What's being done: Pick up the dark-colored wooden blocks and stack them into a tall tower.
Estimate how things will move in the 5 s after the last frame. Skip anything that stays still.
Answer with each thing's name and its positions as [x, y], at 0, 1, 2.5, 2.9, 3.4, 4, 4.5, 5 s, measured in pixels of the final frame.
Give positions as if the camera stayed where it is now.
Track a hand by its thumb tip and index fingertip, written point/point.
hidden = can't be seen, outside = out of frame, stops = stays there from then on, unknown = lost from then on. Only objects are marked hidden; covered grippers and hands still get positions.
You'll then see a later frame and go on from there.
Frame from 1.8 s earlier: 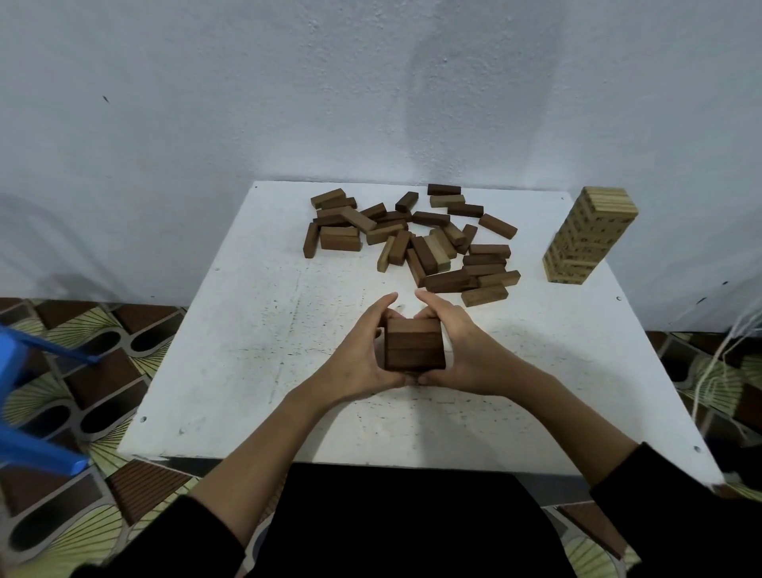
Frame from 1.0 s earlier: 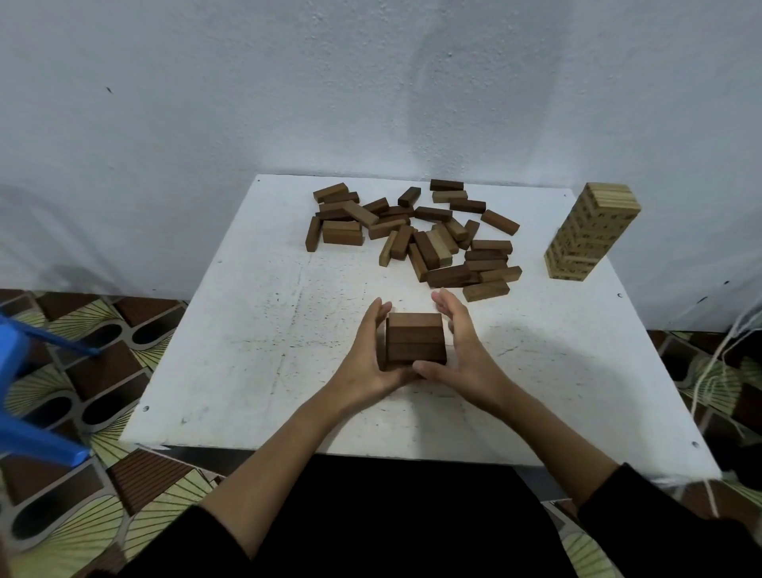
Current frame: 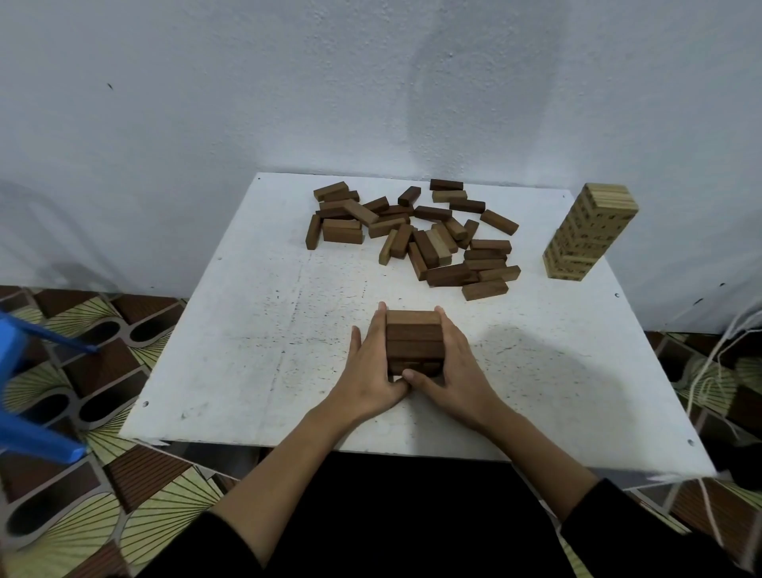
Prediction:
brown wooden block: [313, 231] [313, 231] [313, 231] [313, 231] [314, 226] [325, 259] [340, 253] [338, 262]
tan wooden block: [387, 247] [387, 247] [387, 247] [387, 247] [387, 247] [387, 247] [355, 264] [347, 269]
reddish-brown wooden block: [401, 241] [401, 241] [401, 241] [401, 241] hidden hidden [375, 268] [359, 278]
left hand: [412, 370]/[382, 298] [409, 374]/[382, 299] [412, 372]/[399, 278] [349, 274]/[336, 254] [324, 242]/[309, 233] [315, 268]/[317, 274] [360, 267]/[364, 256] [367, 293]/[335, 250]
right hand: [397, 367]/[435, 303] [396, 369]/[438, 299] [403, 373]/[409, 281] [406, 283]/[400, 254] [393, 254]/[380, 259] [391, 254]/[389, 221] [371, 290]/[370, 259] [370, 276]/[362, 250]

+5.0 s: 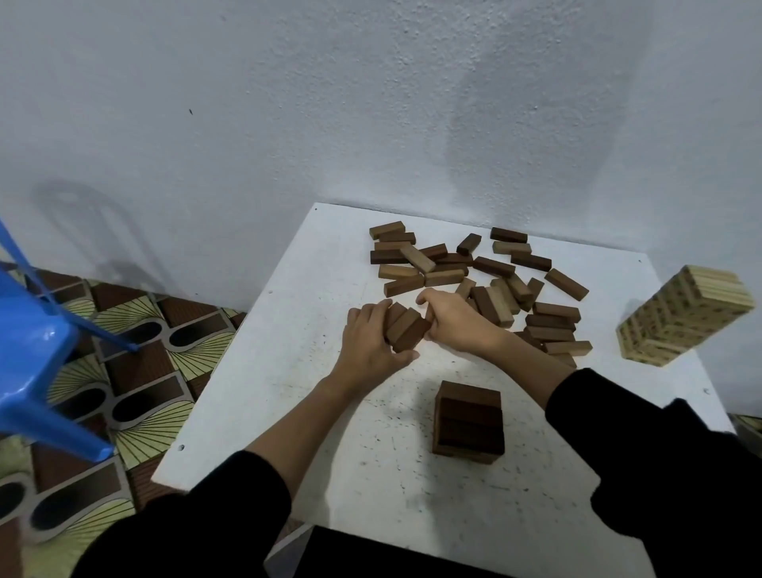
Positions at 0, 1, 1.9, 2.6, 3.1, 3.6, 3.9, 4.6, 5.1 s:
brown wooden block: [393, 316] [384, 342] [450, 381] [454, 407] stops
tan wooden block: [402, 325] [399, 343] [472, 386] [477, 413] stops
reddish-brown wooden block: [413, 335] [415, 342] [492, 385] [498, 414] stops
left hand: [419, 350]/[388, 299] [401, 367]/[391, 303] [467, 415]/[466, 318] [467, 447]/[462, 344] [473, 450]/[462, 344] [473, 446]/[463, 344] [474, 445]/[464, 343] [413, 366]/[435, 366] [448, 376]/[500, 390]
right hand: [423, 332]/[416, 302] [403, 368]/[393, 307] [472, 420]/[461, 329] [477, 454]/[482, 354] [471, 454]/[479, 351] [465, 451]/[474, 348] [465, 449]/[473, 346] [540, 395]/[505, 367] [523, 393]/[486, 374]

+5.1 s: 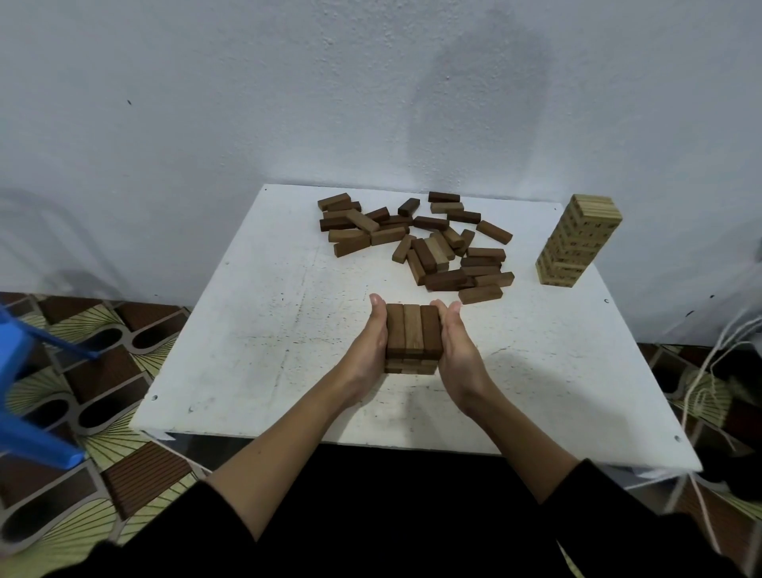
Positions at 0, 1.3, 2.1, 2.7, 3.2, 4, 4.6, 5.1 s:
brown wooden block: [351, 244] [351, 244] [351, 244] [355, 244] [352, 259] [323, 251] [356, 263] [355, 264]
medium-brown wooden block: [404, 248] [404, 248] [404, 248] [402, 250] [362, 268] [335, 256] [365, 274] [360, 274]
brown wooden block: [388, 235] [388, 235] [388, 235] [388, 235] [378, 245] [360, 264] [358, 285] [360, 284]
left hand: [383, 293]/[427, 300] [419, 357]/[409, 273] [385, 282]/[373, 255] [348, 255]/[359, 240] [340, 268]/[342, 270] [345, 261]/[337, 255] [363, 297]/[347, 243] [359, 296]/[341, 244]
right hand: [448, 303]/[421, 299] [410, 361]/[417, 275] [430, 283]/[429, 246] [396, 265]/[402, 236] [363, 271]/[358, 237] [366, 252]/[363, 249] [392, 270]/[384, 259] [376, 286]/[376, 260]

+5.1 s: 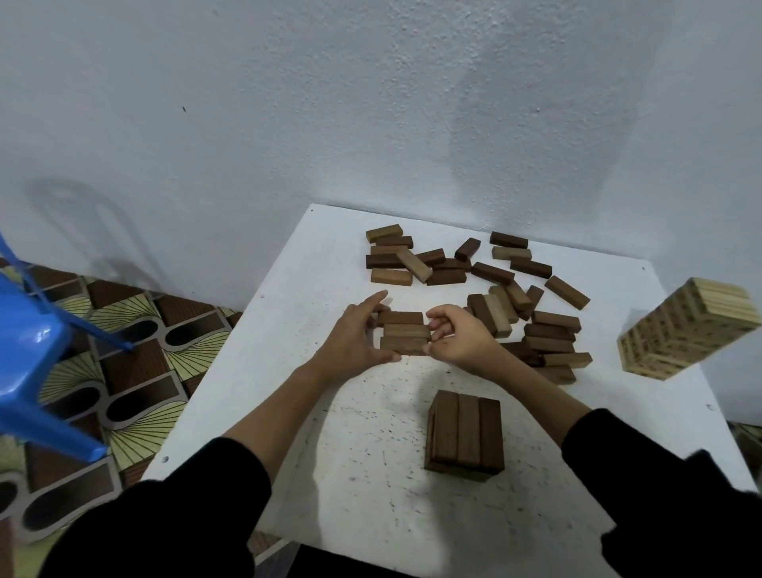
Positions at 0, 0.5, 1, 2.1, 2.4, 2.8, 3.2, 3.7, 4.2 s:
brown wooden block: [401, 318] [403, 319] [402, 319] [402, 318] [402, 319] [402, 318] [403, 318] [406, 314] [472, 377]
medium-brown wooden block: [406, 330] [404, 332] [403, 331] [403, 332] [403, 331] [403, 332] [403, 331] [408, 328] [472, 396]
brown wooden block: [405, 344] [404, 346] [404, 345] [404, 346] [405, 345] [404, 346] [404, 345] [409, 343] [472, 419]
left hand: [401, 357]/[388, 292] [398, 363]/[384, 290] [393, 363]/[383, 293] [396, 363]/[383, 292] [396, 361]/[383, 292] [395, 361]/[383, 291] [396, 361]/[381, 290] [404, 354]/[386, 282] [452, 435]/[443, 332]
right hand: [423, 348]/[426, 315] [415, 354]/[418, 308] [414, 354]/[417, 307] [417, 355]/[417, 305] [417, 355]/[416, 306] [417, 355]/[416, 307] [415, 357]/[417, 297] [423, 353]/[415, 286] [486, 436]/[484, 341]

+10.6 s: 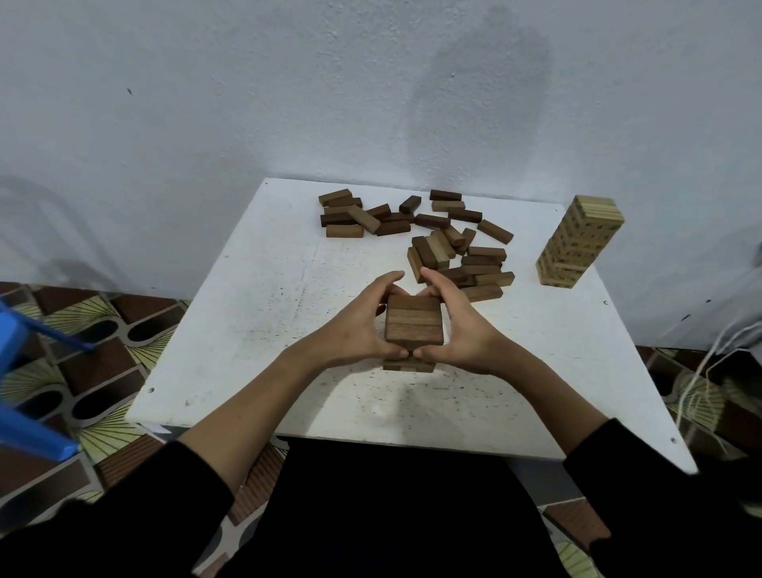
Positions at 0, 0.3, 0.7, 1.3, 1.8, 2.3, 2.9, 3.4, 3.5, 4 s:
brown wooden block: [416, 263] [416, 263] [416, 263] [399, 257] [363, 259] [362, 260] [363, 262] [364, 260] [364, 252] [383, 246]
tan wooden block: [437, 250] [437, 250] [437, 250] [407, 245] [377, 256] [376, 260] [378, 265] [377, 263] [379, 255] [401, 249]
dark brown wooden block: [424, 251] [424, 251] [424, 251] [411, 256] [390, 252] [394, 254] [389, 260] [390, 259] [391, 250] [418, 244]
left hand: [408, 357]/[405, 276] [415, 357]/[402, 271] [362, 273]/[363, 263] [414, 285]/[397, 237] [378, 285]/[362, 249] [377, 279]/[376, 245] [384, 286]/[378, 253] [382, 287]/[373, 239] [382, 279]/[375, 228] [401, 280]/[402, 203]
right hand: [410, 353]/[418, 269] [406, 336]/[423, 265] [436, 261]/[434, 250] [419, 256]/[404, 256] [391, 273]/[381, 238] [391, 276]/[383, 244] [379, 285]/[375, 240] [379, 286]/[372, 234] [382, 278]/[374, 225] [402, 278]/[400, 204]

